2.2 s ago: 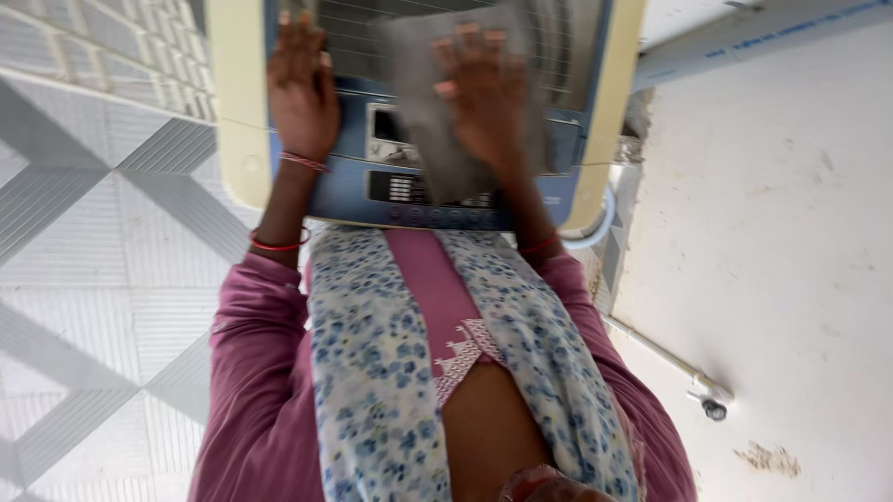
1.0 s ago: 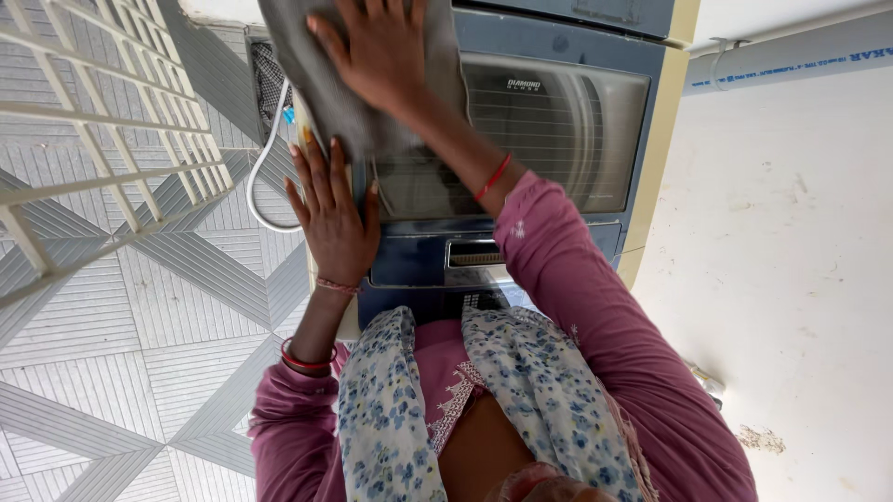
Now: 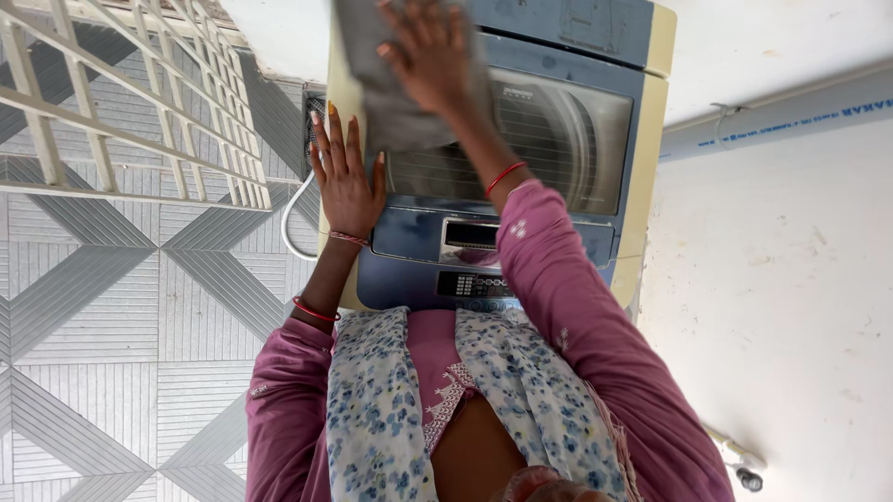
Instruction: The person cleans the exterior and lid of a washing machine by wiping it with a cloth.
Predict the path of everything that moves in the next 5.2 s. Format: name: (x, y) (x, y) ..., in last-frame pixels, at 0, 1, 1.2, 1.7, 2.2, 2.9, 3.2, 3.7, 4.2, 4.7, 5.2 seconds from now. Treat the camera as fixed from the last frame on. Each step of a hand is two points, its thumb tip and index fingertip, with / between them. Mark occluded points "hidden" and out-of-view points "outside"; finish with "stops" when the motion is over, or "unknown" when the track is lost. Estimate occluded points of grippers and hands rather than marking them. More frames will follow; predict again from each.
grey cleaning cloth: (413, 67) (454, 180) (413, 184) (521, 103) (620, 153) (434, 229) (613, 224) (504, 214) (439, 185) (522, 144) (450, 167)
left hand: (381, 154)/(350, 117) (400, 162)/(383, 128) (388, 160)/(379, 126) (410, 166)/(403, 138) (412, 140)/(412, 124) (410, 122)/(404, 92) (414, 133)/(403, 98) (406, 135)/(396, 103) (400, 137)/(401, 113) (406, 131)/(404, 105) (412, 132)/(415, 109)
right hand: (386, 52)/(392, 10) (433, 172)/(453, 130) (376, 184)/(377, 135) (502, 90)/(520, 53) (630, 129)/(661, 121) (400, 244)/(407, 205) (591, 212)/(618, 190) (480, 205)/(511, 175) (402, 176)/(411, 139) (496, 135)/(519, 105) (414, 167)/(428, 134)

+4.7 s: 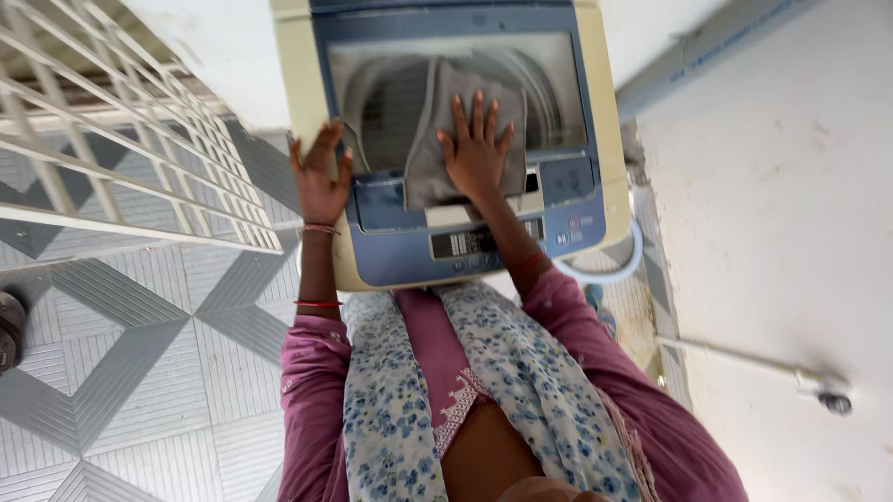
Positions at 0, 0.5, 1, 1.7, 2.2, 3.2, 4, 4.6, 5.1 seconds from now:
grey cleaning cloth: (467, 134) (403, 174) (398, 177) (336, 134) (309, 30) (314, 91) (391, 263) (401, 140) (389, 25)
left hand: (347, 150)/(339, 126) (354, 149)/(351, 128) (376, 159)/(373, 140) (337, 108)/(323, 74) outside (319, 65)/(300, 30) (410, 266)/(381, 233) (416, 120)/(402, 86) outside
right hand: (440, 132)/(454, 98) (367, 183)/(373, 148) (369, 200)/(375, 158) (340, 131)/(334, 92) (311, 25)/outside (317, 85)/(312, 46) (407, 278)/(396, 245) (412, 139)/(411, 101) (404, 26)/outside

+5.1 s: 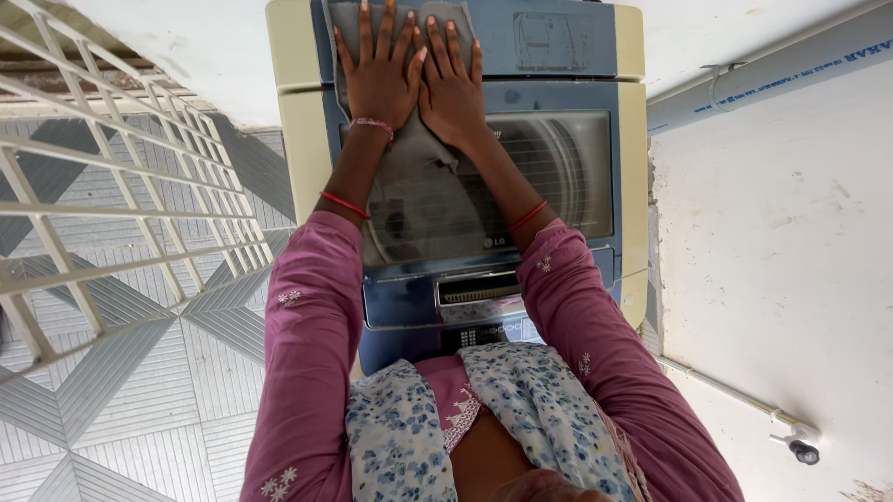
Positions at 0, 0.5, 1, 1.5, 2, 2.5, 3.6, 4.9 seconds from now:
grey cleaning cloth: (405, 77) (425, 60) (562, 34) (591, 81) (483, 126) (344, 150) (555, 200) (339, 272)
left hand: (420, 55)/(410, 17) (398, 20)/outside (428, 61)/(399, 19) (421, 66)/(392, 24) (399, 183)/(374, 140) (347, 205)/(328, 158) (327, 189)/(332, 172) (251, 222)/(252, 207)
right hand: (421, 76)/(421, 34) (427, 29)/outside (580, 3)/outside (626, 61)/(645, 44) (495, 117)/(529, 93) (344, 168)/(357, 125) (562, 205)/(580, 167) (326, 297)/(322, 256)

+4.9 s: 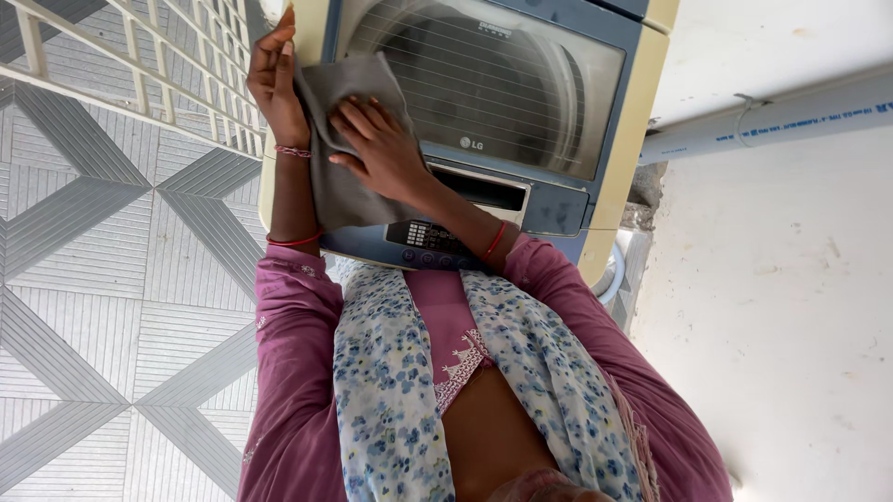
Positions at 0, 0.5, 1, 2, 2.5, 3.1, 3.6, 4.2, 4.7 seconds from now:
grey cleaning cloth: (356, 139) (374, 74) (404, 108) (461, 172) (430, 209) (499, 164) (443, 149) (381, 122) (402, 143)
left hand: (286, 51)/(291, 33) (294, 45)/(290, 22) (369, 45)/(351, 7) (356, 40)/(338, 4) (351, 43)/(335, 7) (344, 57)/(336, 29) (453, 127)/(452, 90) (390, 99)/(369, 62) (418, 128)/(403, 90)
right hand: (337, 160)/(343, 118) (358, 59)/(371, 15) unknown

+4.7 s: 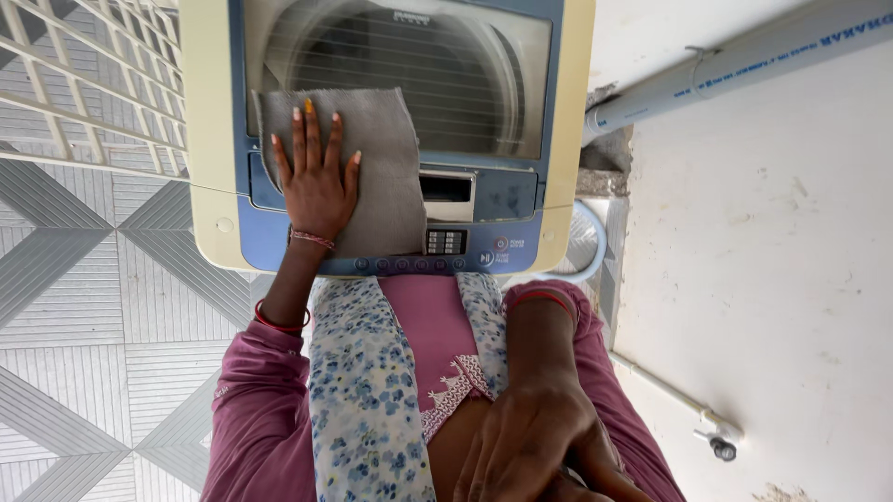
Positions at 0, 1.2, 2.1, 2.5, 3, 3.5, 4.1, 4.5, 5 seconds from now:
grey cleaning cloth: (342, 170) hidden (380, 84) outside outside outside (566, 19) (537, 127) (498, 224)
right hand: (633, 487)/(497, 495) (385, 206)/(376, 191) (361, 86)/(373, 37) outside outside outside (599, 13)/(599, 20) (564, 124)/(592, 107) (504, 239)/(530, 208)

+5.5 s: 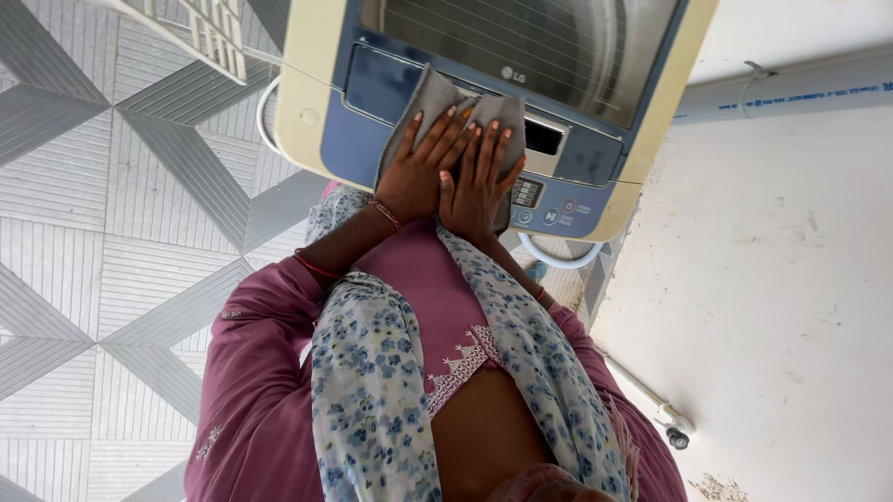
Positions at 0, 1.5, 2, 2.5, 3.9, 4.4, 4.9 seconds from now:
grey cleaning cloth: (453, 151) outside outside outside outside outside outside
left hand: (461, 173)/(469, 125) outside outside unknown
right hand: (446, 170)/(478, 130) outside outside outside outside outside outside

